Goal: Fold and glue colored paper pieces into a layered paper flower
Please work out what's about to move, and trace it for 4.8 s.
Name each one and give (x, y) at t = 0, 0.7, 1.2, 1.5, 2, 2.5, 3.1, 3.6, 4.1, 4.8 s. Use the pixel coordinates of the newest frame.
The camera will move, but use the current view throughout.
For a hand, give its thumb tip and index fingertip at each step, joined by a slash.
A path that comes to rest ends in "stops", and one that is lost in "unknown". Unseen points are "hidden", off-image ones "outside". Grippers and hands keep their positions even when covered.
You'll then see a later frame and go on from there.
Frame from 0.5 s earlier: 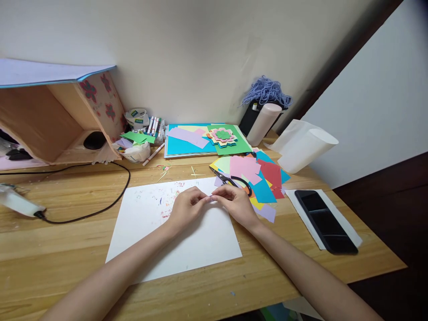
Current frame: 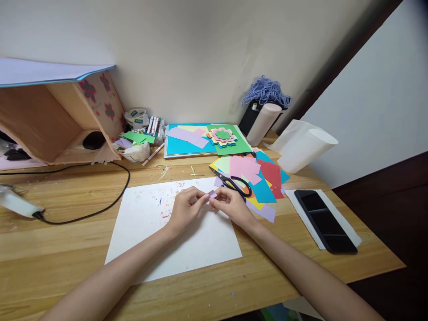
small purple paper square: (212, 195) (211, 196) (212, 203) (206, 204) (211, 195) (211, 195) (212, 198) (210, 194) (207, 197) (211, 193)
right hand: (210, 200)/(212, 200) (213, 195)/(213, 204) (213, 197)/(214, 202) (213, 199)/(212, 204) (217, 191)/(218, 196) (212, 198)/(212, 198) (215, 202)/(218, 203) (216, 195)/(216, 195) (213, 197)/(216, 201) (218, 194)/(217, 196)

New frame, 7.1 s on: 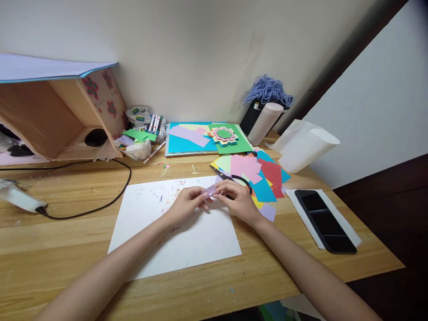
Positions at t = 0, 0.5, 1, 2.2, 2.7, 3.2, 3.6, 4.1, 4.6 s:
left hand: (210, 193)/(213, 199) (212, 197)/(211, 204) (211, 196)/(213, 206) (211, 196)/(212, 209) (209, 196)/(208, 203) (207, 195)/(205, 202) (208, 195)/(207, 203) (207, 194)/(206, 201) (211, 202)/(207, 207)

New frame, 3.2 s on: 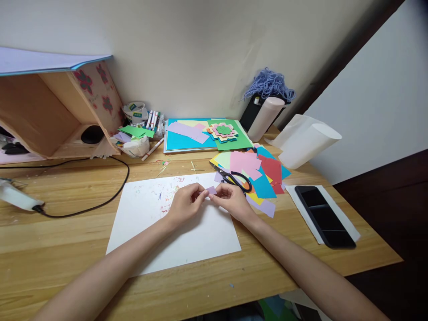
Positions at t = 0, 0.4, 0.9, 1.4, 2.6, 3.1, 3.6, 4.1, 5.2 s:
small purple paper square: (211, 191) (211, 192) (209, 191) (206, 196) (210, 193) (209, 194) (206, 199) stops
left hand: (207, 192)/(205, 199) (207, 192)/(206, 200) (206, 191)/(205, 198) (211, 199)/(207, 204) (208, 191)/(204, 194) (204, 191)/(204, 196) (202, 206)/(205, 205) (203, 202)/(199, 207) (200, 204)/(198, 207)

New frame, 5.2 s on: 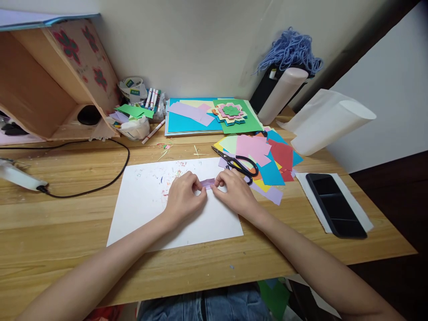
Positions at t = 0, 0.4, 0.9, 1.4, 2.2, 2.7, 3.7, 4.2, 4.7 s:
left hand: (202, 188)/(199, 191) (200, 189)/(202, 188) (200, 189)/(205, 187) (202, 188)/(205, 188) (203, 184)/(204, 189) (196, 180)/(199, 184) (201, 187)/(203, 189) stops
right hand: (215, 185)/(218, 188) (216, 185)/(218, 186) (214, 190)/(209, 193) (220, 186)/(217, 191) (212, 183)/(210, 183) (211, 182)/(208, 182) (211, 183)/(207, 181) (213, 186)/(206, 185) (212, 190)/(208, 191)

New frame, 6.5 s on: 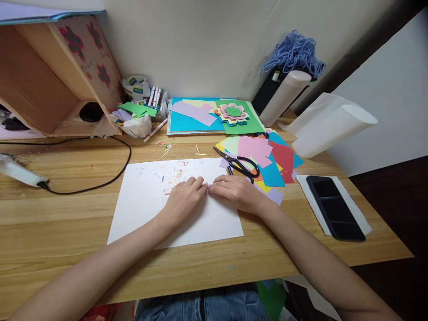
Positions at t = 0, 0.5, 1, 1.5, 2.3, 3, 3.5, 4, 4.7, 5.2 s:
left hand: (199, 191)/(203, 191) (200, 189)/(204, 188) (203, 187)/(198, 184) (188, 169)/(188, 168) (200, 189)/(199, 175) (200, 185)/(198, 183) (203, 185)/(198, 186) (201, 189)/(204, 188) (200, 191)/(204, 189) (200, 193)/(203, 190)

